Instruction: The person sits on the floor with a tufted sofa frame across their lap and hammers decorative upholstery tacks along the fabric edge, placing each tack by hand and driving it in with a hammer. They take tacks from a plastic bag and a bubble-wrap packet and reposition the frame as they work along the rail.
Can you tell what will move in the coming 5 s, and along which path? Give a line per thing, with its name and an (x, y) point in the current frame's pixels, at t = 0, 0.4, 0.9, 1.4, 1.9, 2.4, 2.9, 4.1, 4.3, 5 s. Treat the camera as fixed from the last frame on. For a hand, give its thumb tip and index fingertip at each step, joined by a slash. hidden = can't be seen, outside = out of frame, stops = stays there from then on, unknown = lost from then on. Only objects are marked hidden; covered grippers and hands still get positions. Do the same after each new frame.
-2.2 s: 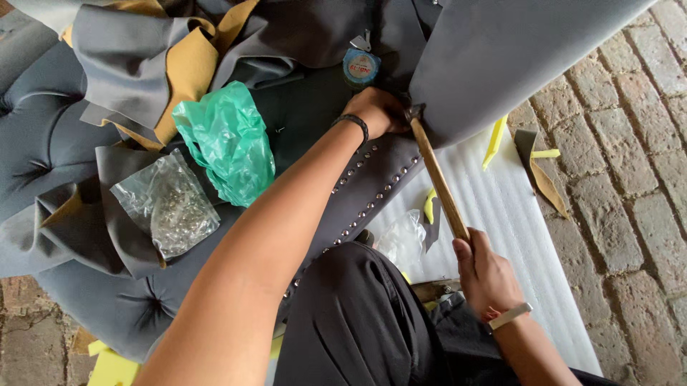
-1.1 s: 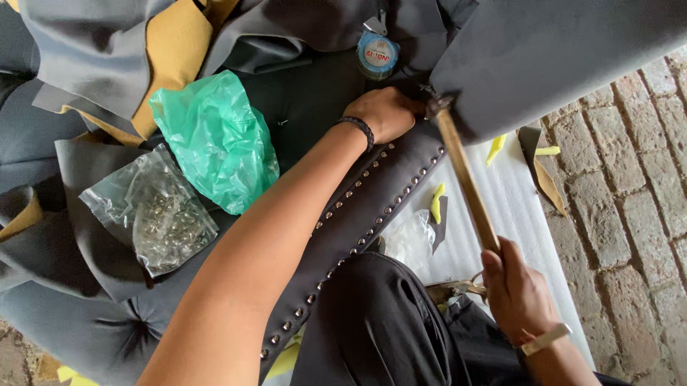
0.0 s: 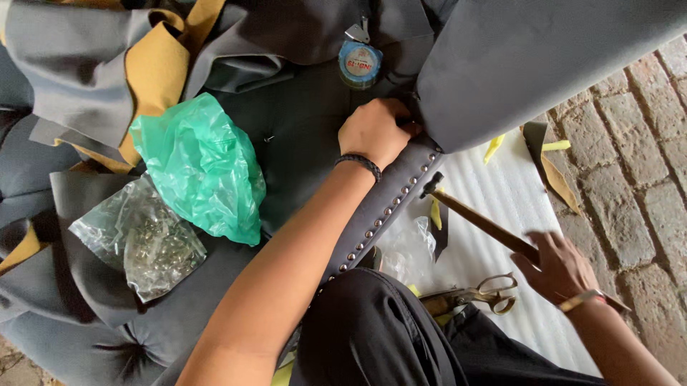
wooden-handled hammer: (517, 244) (509, 234) stops
left hand: (417, 127)/(411, 118) (414, 126)/(409, 121) (409, 135)/(407, 124) (413, 131)/(413, 126) (412, 131)/(409, 124) (413, 132)/(410, 127) (409, 134)/(407, 130) (411, 138)/(411, 132) (409, 136)/(411, 131) (415, 135)/(416, 122)
right hand: (512, 252)/(526, 235) (412, 177)/(428, 133) (415, 180)/(428, 133) (417, 163)/(424, 135) (416, 156)/(424, 131) (415, 157)/(423, 133) (411, 157)/(422, 135) (421, 159)/(432, 136) stops

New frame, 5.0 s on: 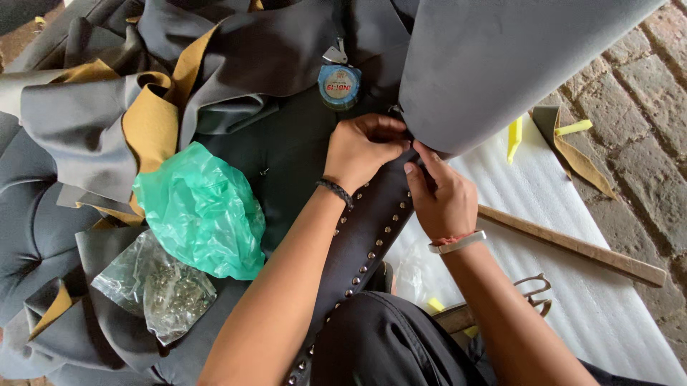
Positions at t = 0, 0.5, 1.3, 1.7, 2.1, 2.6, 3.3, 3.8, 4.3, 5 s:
left hand: (403, 144)/(403, 130) (402, 150)/(404, 135) (406, 149)/(405, 134) (400, 146)/(389, 128) (401, 147)/(391, 131) (397, 145)/(391, 136) (399, 144)/(389, 136) (395, 139)/(393, 129) (400, 135)/(396, 129) (412, 128)/(407, 122)
right hand: (409, 166)/(419, 142) (410, 148)/(413, 137) (409, 149)/(417, 138) (412, 149)/(416, 134) (411, 151)/(417, 135) (410, 152)/(417, 139) (410, 146)/(411, 139) (408, 135)/(420, 129) (482, 199)/(480, 191) (423, 179)/(421, 138)

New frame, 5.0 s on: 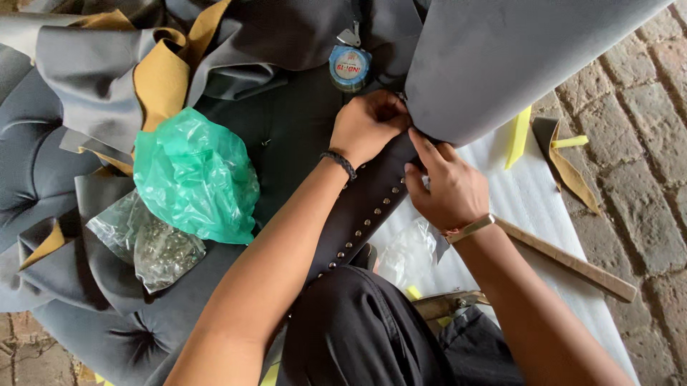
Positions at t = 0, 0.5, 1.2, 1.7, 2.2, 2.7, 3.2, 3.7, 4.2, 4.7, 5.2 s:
wooden-handled hammer: (522, 236) (522, 236) (522, 236) (522, 236) (522, 236) (516, 237) (521, 239) (460, 215) (448, 219) stops
left hand: (407, 119)/(404, 113) (395, 122)/(395, 115) (397, 122)/(393, 118) (398, 120)/(392, 115) (399, 126)/(394, 120) (395, 126)/(395, 118) (396, 125)/(395, 117) (390, 121)/(388, 116) stops
right hand: (410, 167)/(414, 128) (402, 167)/(406, 121) (405, 165)/(407, 126) (402, 164)/(405, 125) (408, 165)/(406, 125) (485, 248)/(497, 226) (506, 249)/(519, 225) (441, 225)/(457, 206) (427, 230)/(444, 210) (425, 234)/(444, 216) (425, 234)/(445, 216)

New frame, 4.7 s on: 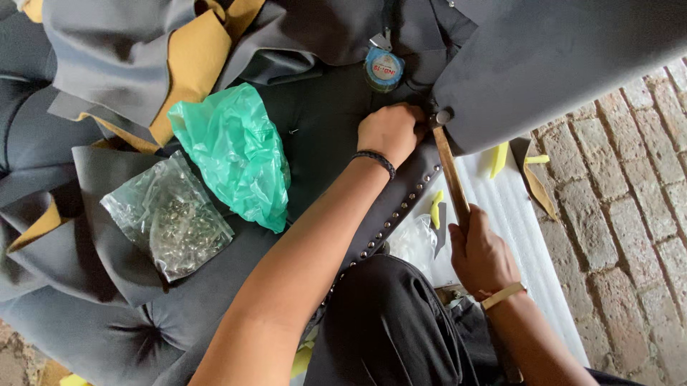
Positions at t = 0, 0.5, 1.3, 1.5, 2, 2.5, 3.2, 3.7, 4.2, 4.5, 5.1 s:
wooden-handled hammer: (464, 218) (466, 219) (470, 219) (468, 218) (472, 220) (471, 216) (497, 208) (503, 213) (483, 207) (490, 206) (489, 208)
left hand: (423, 125)/(423, 120) (421, 127)/(423, 121) (422, 124)/(419, 121) (421, 123)/(421, 122) (419, 126)/(422, 125) (420, 124)/(423, 123) (402, 106)/(410, 97) stops
right hand: (453, 227)/(468, 212) (453, 227)/(469, 212) (458, 227)/(474, 212) (458, 229)/(472, 215) (460, 228)/(473, 216) (458, 228)/(473, 213) (489, 223)/(498, 216) (489, 224)/(505, 211) (470, 222)/(483, 211) (480, 222)/(492, 209) (476, 217)/(485, 219)

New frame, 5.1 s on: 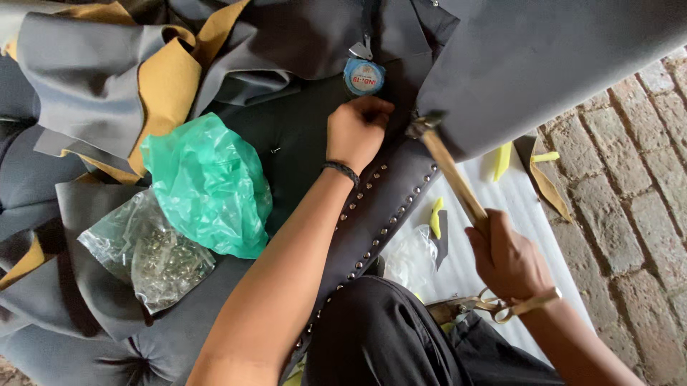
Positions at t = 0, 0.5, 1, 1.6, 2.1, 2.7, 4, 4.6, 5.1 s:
wooden-handled hammer: (480, 220) (518, 249) (518, 250) (509, 269) (535, 267) (608, 279) (527, 256) (497, 247) (491, 244)
small metal upholstery tack: (275, 150) (275, 150) (275, 150) hidden hidden (555, 318) hidden (411, 136) (413, 138)
left hand: (383, 112)/(389, 105) (413, 148)/(400, 142) (402, 144)/(401, 138) (273, 148)/(276, 147) (322, 150)/(316, 144) (571, 334)/(572, 329) (408, 141)/(413, 137) stops
right hand: (470, 228)/(480, 230) (506, 262)/(510, 247) (506, 274)/(522, 237) (499, 304)/(501, 272) (520, 296)/(519, 268) (569, 322)/(554, 309) (520, 279)/(528, 243) (498, 259)/(491, 248) (488, 253)/(491, 265)

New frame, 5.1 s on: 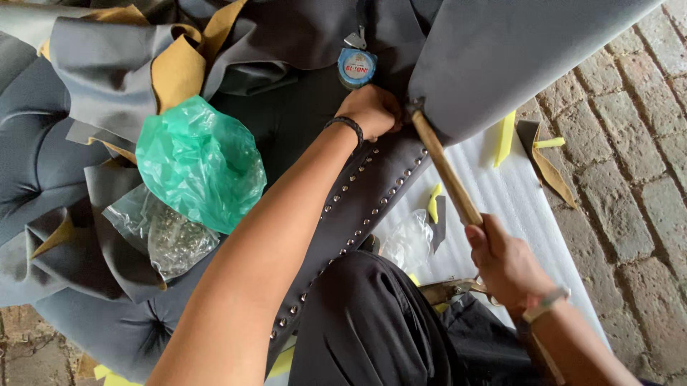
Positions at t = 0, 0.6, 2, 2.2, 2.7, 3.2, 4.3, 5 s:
wooden-handled hammer: (473, 222) (478, 223) (459, 224) (473, 224) (466, 230) (411, 275) (413, 287) (411, 278)
green plastic bag: (201, 163) (201, 163) (201, 163) (201, 163) (201, 163) (201, 163) (234, 64) (209, 86)
left hand: (393, 127)/(399, 122) (386, 120)/(400, 122) (376, 95)/(382, 91) (378, 97)/(383, 93) (340, 191)/(344, 181) (140, 251)/(125, 241) (183, 30)/(209, 16) (266, 81)/(273, 6)
right hand: (470, 230)/(474, 243) (478, 230)/(476, 234) (462, 240)/(456, 252) (467, 237)/(464, 239) (464, 240)/(454, 248) (399, 322)/(388, 296) (394, 318)/(385, 298) (397, 313)/(385, 294)

